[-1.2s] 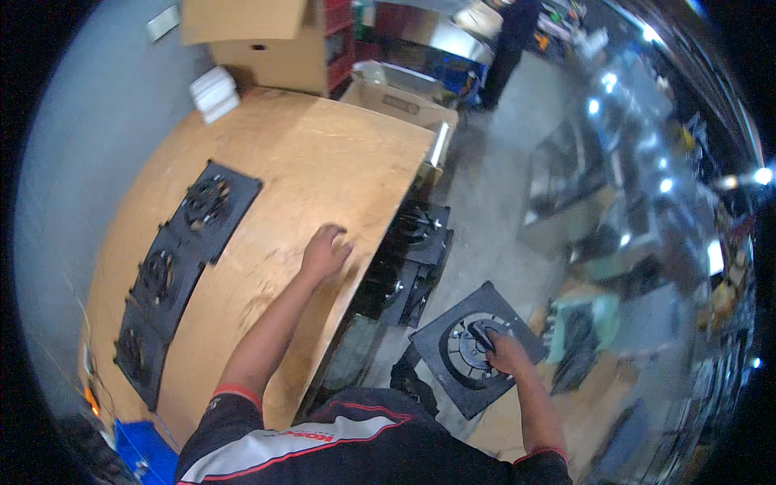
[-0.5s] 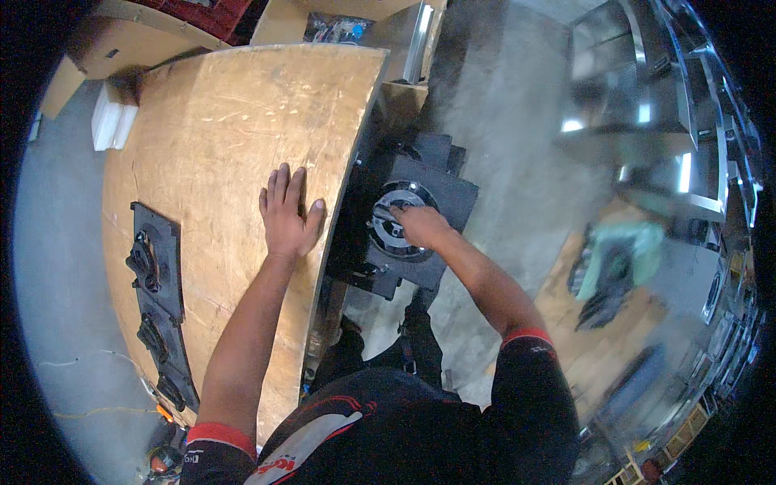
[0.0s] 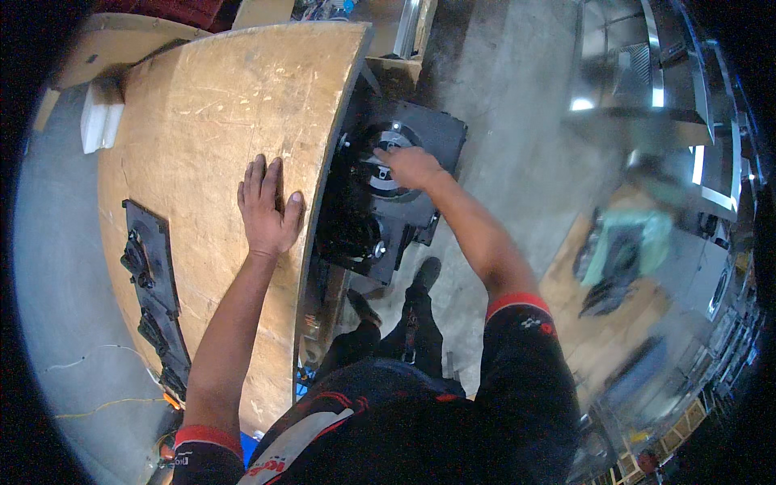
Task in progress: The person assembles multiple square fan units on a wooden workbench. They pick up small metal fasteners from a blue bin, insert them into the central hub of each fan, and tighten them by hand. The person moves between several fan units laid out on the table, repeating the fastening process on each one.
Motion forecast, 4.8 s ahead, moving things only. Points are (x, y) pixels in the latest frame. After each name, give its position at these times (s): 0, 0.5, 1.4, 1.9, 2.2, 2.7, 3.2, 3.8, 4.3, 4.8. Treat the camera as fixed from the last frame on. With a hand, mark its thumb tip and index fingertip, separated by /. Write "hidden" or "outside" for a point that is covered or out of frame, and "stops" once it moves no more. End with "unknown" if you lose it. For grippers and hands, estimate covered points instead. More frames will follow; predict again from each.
black square cast burner unit: (395, 159) (394, 159) (397, 191) (397, 191) (397, 191) (397, 191) hidden hidden hidden hidden
black square cast burner unit: (144, 256) (144, 256) (144, 256) (148, 259) (164, 266) (246, 350) (238, 396) (242, 365) stops
left hand: (298, 193)/(274, 159) (300, 192)/(277, 158) (325, 181)/(303, 142) (157, 247)/(150, 239) (176, 254)/(175, 245) (282, 374)/(268, 358) (254, 417)/(243, 409) (241, 438)/(239, 435) (253, 423)/(251, 420) (240, 432)/(239, 430)
right hand: (395, 172)/(378, 150) (403, 173)/(392, 149) (428, 267)/(432, 238) (432, 303)/(436, 282) (395, 288)/(397, 265) (293, 339)/(274, 318) (264, 384)/(249, 373) (248, 362)/(232, 353) (245, 378)/(235, 355) (243, 374)/(235, 353)

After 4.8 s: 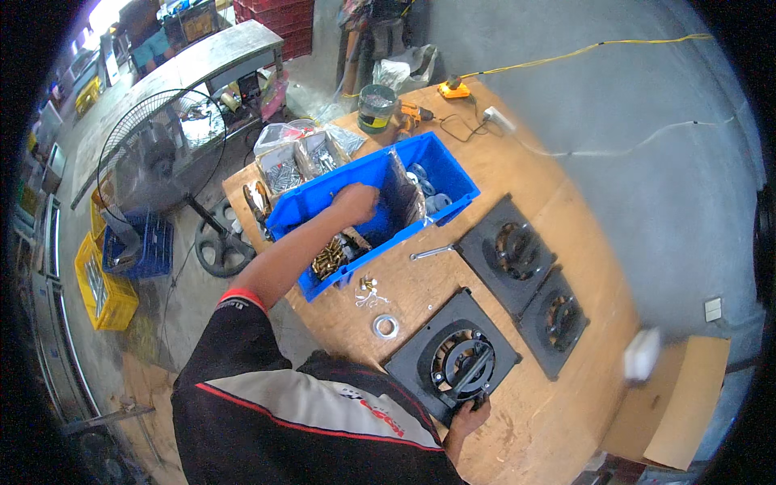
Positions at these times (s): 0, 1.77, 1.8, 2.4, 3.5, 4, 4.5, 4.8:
round silver metal disc: hidden (413, 336) (413, 333) (386, 357) (341, 331) (356, 313) (398, 311) (404, 319)
left hand: (368, 210)/(369, 204) (402, 338)/(405, 345) (398, 331)/(401, 339) (375, 361)/(378, 362) (337, 327)/(334, 337) (351, 310)/(350, 317) (386, 307)/(390, 310) (395, 313)/(398, 311)
right hand: (471, 397)/(485, 393) (413, 344)/(425, 326) (413, 343)/(426, 325) (381, 327)/(398, 304) (377, 296)/(382, 285) (376, 293)/(381, 285) (392, 328)/(395, 322) (389, 336)/(391, 329)

